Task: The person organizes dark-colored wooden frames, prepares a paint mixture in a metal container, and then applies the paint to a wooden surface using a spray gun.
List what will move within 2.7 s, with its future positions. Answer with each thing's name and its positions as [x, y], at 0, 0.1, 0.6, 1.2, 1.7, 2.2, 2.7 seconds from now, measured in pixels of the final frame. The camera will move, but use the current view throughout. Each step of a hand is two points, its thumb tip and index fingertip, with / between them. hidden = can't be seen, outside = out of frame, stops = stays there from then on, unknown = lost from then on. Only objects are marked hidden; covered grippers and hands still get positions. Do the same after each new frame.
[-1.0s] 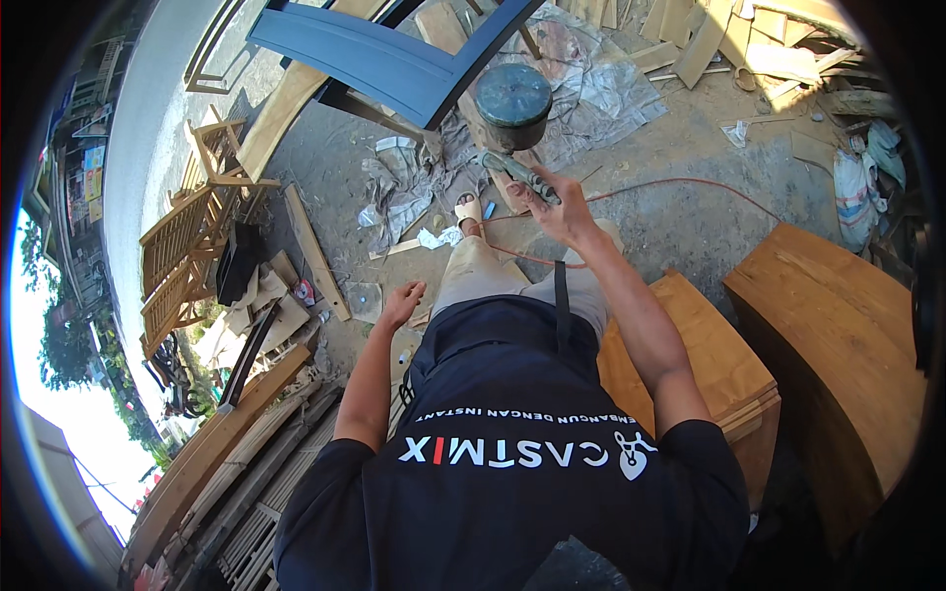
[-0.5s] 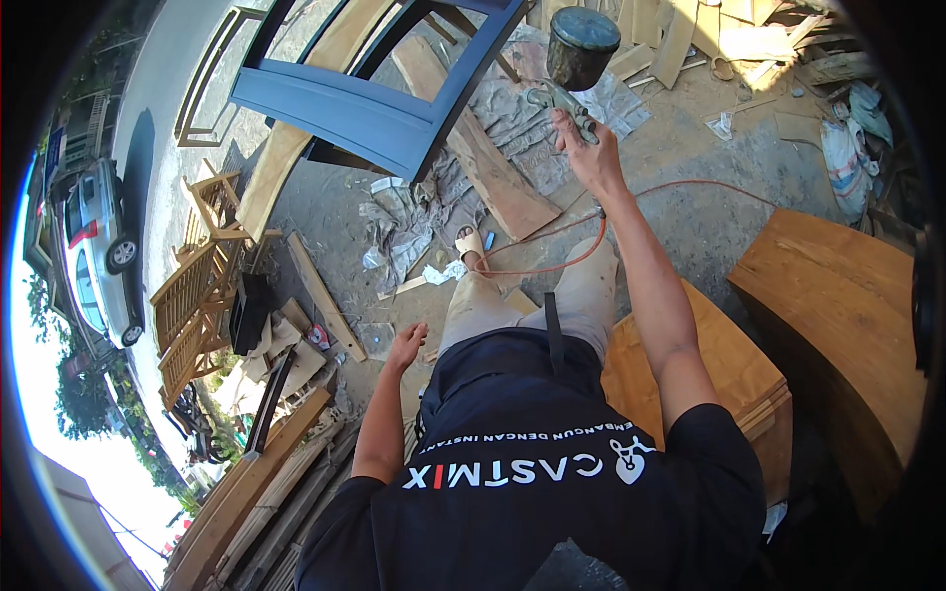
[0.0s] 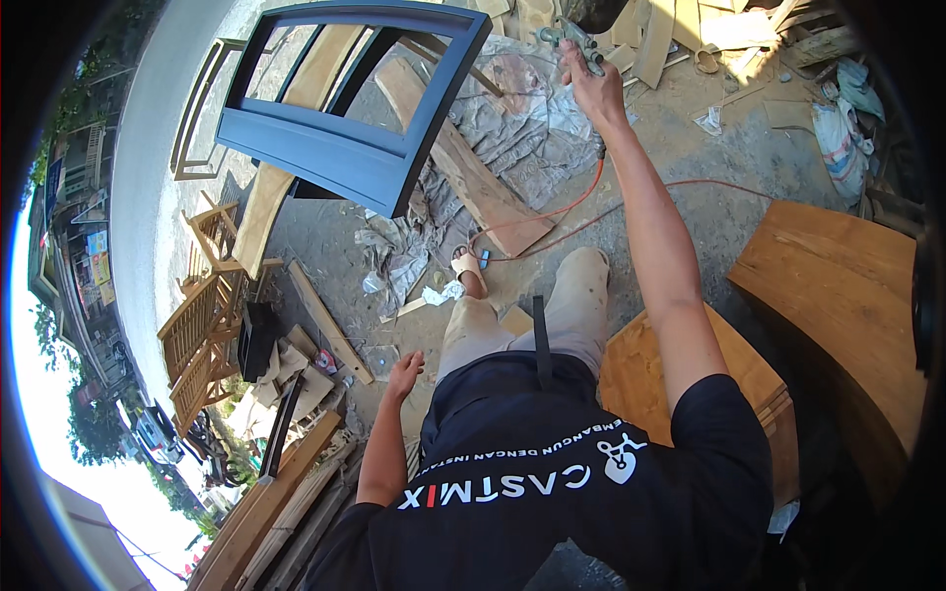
spray gun with dark paint cup: [579, 27] [578, 28] [554, 106] [486, 205] [557, 94] [574, 25] [492, 135]
left hand: [419, 353]/[420, 355] [421, 353]/[421, 355] [419, 347]/[420, 349] [425, 346]/[425, 348] [422, 344]/[424, 346] [420, 344]/[422, 346] [411, 332]/[413, 332]
right hand: [559, 47]/[561, 69] [562, 50]/[563, 67] [544, 147]/[547, 159] [501, 251]/[498, 243] [542, 130]/[543, 144] [551, 55]/[565, 74] [480, 196]/[500, 183]

